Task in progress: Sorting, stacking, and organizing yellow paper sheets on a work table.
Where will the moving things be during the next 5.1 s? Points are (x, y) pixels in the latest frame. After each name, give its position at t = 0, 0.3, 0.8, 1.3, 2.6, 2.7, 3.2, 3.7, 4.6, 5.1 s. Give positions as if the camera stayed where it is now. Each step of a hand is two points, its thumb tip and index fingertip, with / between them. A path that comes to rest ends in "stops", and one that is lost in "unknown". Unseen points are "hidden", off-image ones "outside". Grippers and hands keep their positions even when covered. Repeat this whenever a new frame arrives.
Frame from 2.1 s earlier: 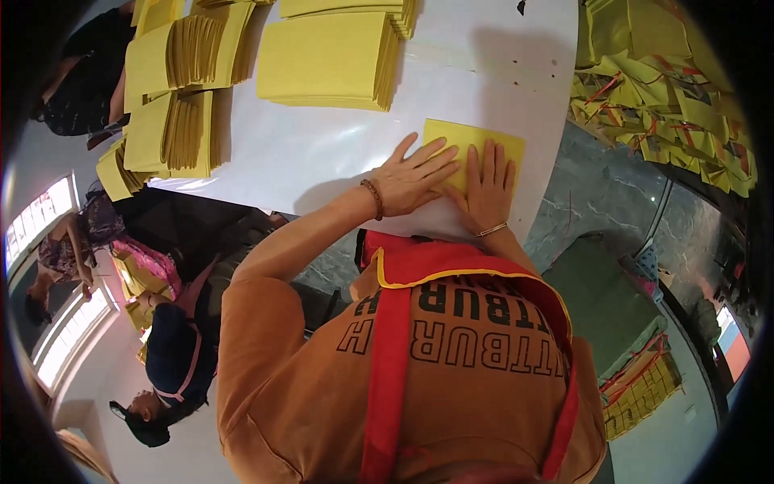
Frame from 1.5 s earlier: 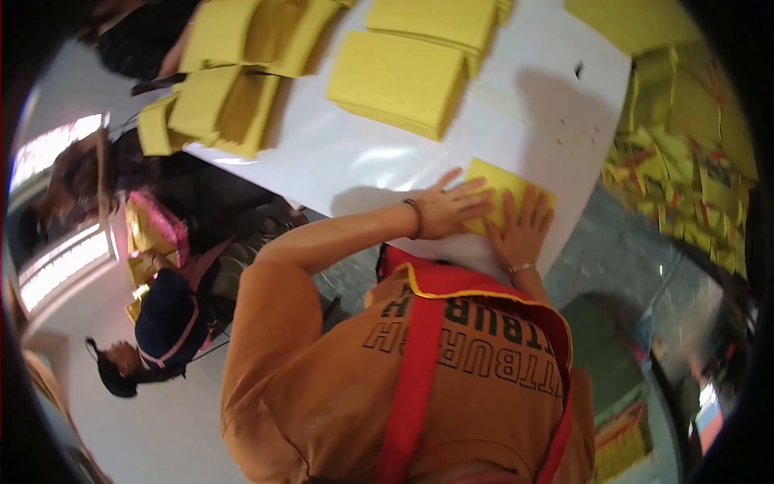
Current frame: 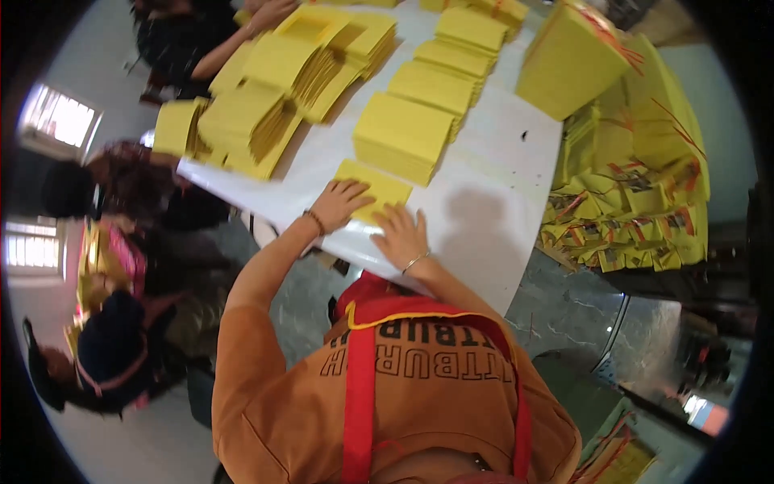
red ribbon: (608, 39) (608, 39) (608, 39) (608, 39) (608, 39) (608, 39) (608, 39) (587, 28) stops
left hand: (348, 212)/(370, 199) (365, 227)/(375, 198) (367, 213)/(373, 189) (413, 287)/(424, 281) (531, 330)/(533, 316) (533, 314)/(531, 300) (574, 228)/(576, 216) (565, 11)/(560, 4) (581, 18)/(574, 10) (575, 22)/(569, 18)
right hand: (377, 236)/(379, 214) (379, 240)/(378, 219) (426, 244)/(437, 227) (466, 278)/(475, 268) (555, 284)/(551, 266) (567, 244)/(562, 225) (641, 48)/(638, 40) (592, 34)/(589, 31) (587, 25)/(588, 28) (587, 29)/(584, 28)

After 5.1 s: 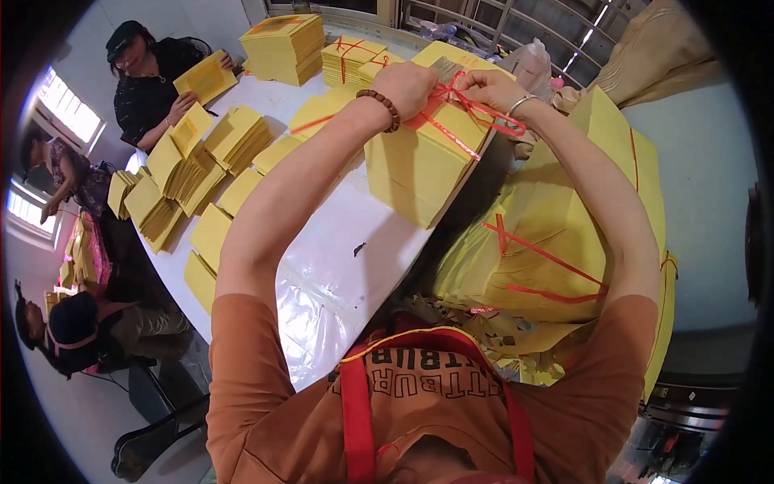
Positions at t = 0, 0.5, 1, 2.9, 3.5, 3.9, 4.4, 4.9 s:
red ribbon: (449, 93) (438, 74) (476, 25) (316, 295) stops
left hand: (431, 88)/(427, 84) (388, 52)/(400, 56) outside (367, 170)/(359, 153) (393, 181)/(379, 161) (395, 181)/(377, 162) (399, 179)/(381, 163) (400, 175)/(377, 162)
right hand: (457, 94)/(456, 94) (453, 96)/(455, 98) (516, 34)/(510, 52) (419, 247)/(435, 235) (404, 190)/(463, 200) (406, 190)/(462, 198) (407, 185)/(463, 197) (406, 183)/(462, 197)

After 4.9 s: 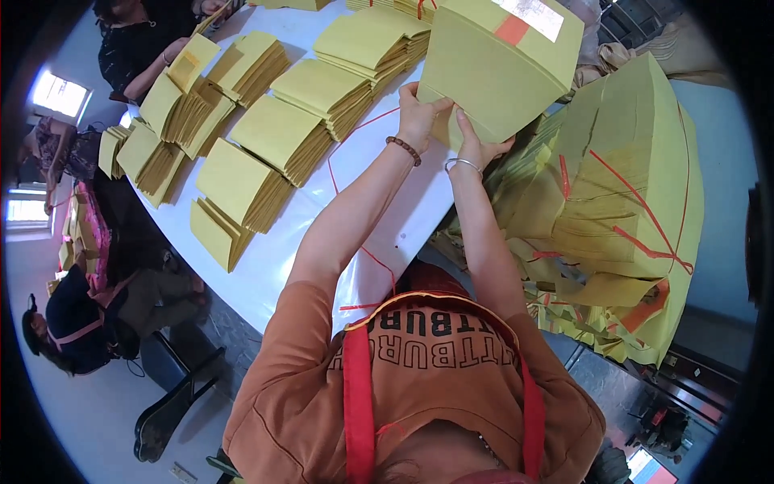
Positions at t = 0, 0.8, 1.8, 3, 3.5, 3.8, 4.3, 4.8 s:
thick stack of yellow sheets with silver foil: (498, 60) (501, 56) (510, 49) (505, 52) (509, 45) (439, 77) (291, 275) (288, 277)
left hand: (452, 101)/(421, 86) (444, 95)/(425, 66) (439, 64)/(436, 60) (463, 21)/(476, 41) (440, 3)/(454, 14) (323, 56)/(337, 57) unknown
right hand: (458, 111)/(511, 132) (464, 117)/(520, 117) (492, 119)/(525, 106) (566, 87)/(542, 69) (577, 87)/(565, 63) (505, 114)/(487, 93) (328, 321)/(359, 275) (321, 333)/(342, 285)

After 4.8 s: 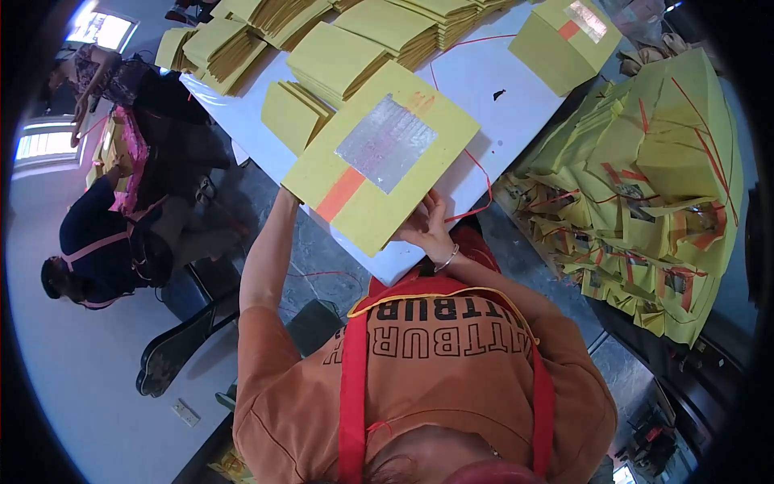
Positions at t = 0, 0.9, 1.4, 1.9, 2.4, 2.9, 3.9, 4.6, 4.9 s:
small stack of folded yellow paper: (294, 115) (294, 115) (294, 115) (294, 115) (294, 115) (294, 115) (294, 115) (315, 114) (310, 118)
thick stack of yellow sheets with silver foil: (381, 160) (385, 154) (379, 159) (380, 152) (359, 164) (374, 168) (403, 151) stops
red ribbon: (485, 175) (508, 97) (606, 33) outside (598, 68) (574, 96) hidden hidden hidden
right hand: (402, 231)/(428, 187) (510, 96)/(505, 103) (660, 53)/(659, 49) unknown

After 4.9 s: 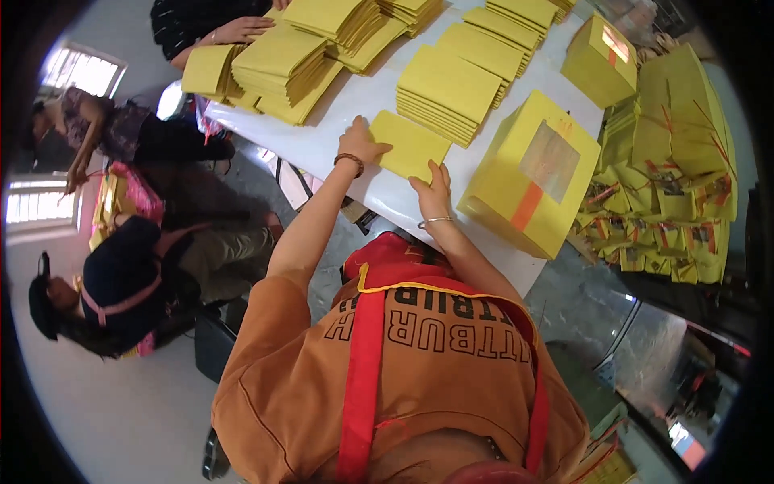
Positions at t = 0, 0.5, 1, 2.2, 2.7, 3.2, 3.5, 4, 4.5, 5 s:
small stack of folded yellow paper: (409, 146) (381, 169) (399, 153) (417, 136) (414, 141) stops
left hand: (386, 149)/(357, 118) (364, 171)/(367, 145) (381, 157)/(375, 133) (399, 134)/(395, 101) (393, 139)/(381, 102) (392, 141)/(390, 113) (410, 147)/(414, 129) (409, 148)/(414, 129) (392, 156)/(401, 143) (393, 148)/(400, 138)
right hand: (407, 181)/(432, 161) (405, 188)/(419, 163) (413, 164)/(437, 146) (413, 146)/(432, 131) (402, 185)/(416, 156) (403, 179)/(401, 158) (402, 180)/(402, 161) (398, 185)/(403, 163) (396, 186)/(406, 161) (481, 244)/(466, 205)

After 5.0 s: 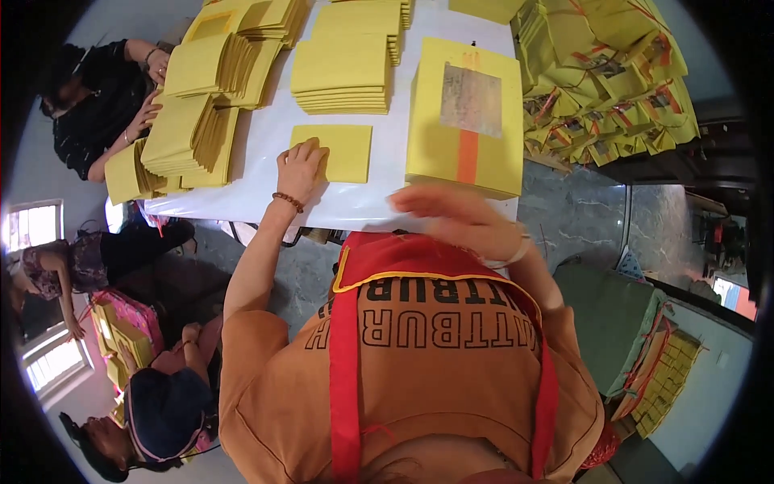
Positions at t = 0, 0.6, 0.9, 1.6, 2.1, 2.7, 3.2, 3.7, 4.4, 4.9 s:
left hand: (321, 161)/(324, 149) (396, 129)/(415, 124) (399, 132)/(412, 125) (440, 179)/(447, 147) (439, 176)/(453, 153) (442, 156)/(435, 151) (437, 144)/(429, 144) (435, 133)/(434, 140) (436, 151)/(440, 131) (419, 136)/(448, 117)
right hand: (434, 224)/(403, 190) (513, 148)/(490, 139) (495, 154)/(487, 141) (515, 146)/(495, 139) (524, 140)/(498, 142) (537, 139)/(498, 139) (533, 139)/(496, 132) (496, 159)/(497, 125) (499, 156)/(500, 141) (515, 158)/(512, 143)

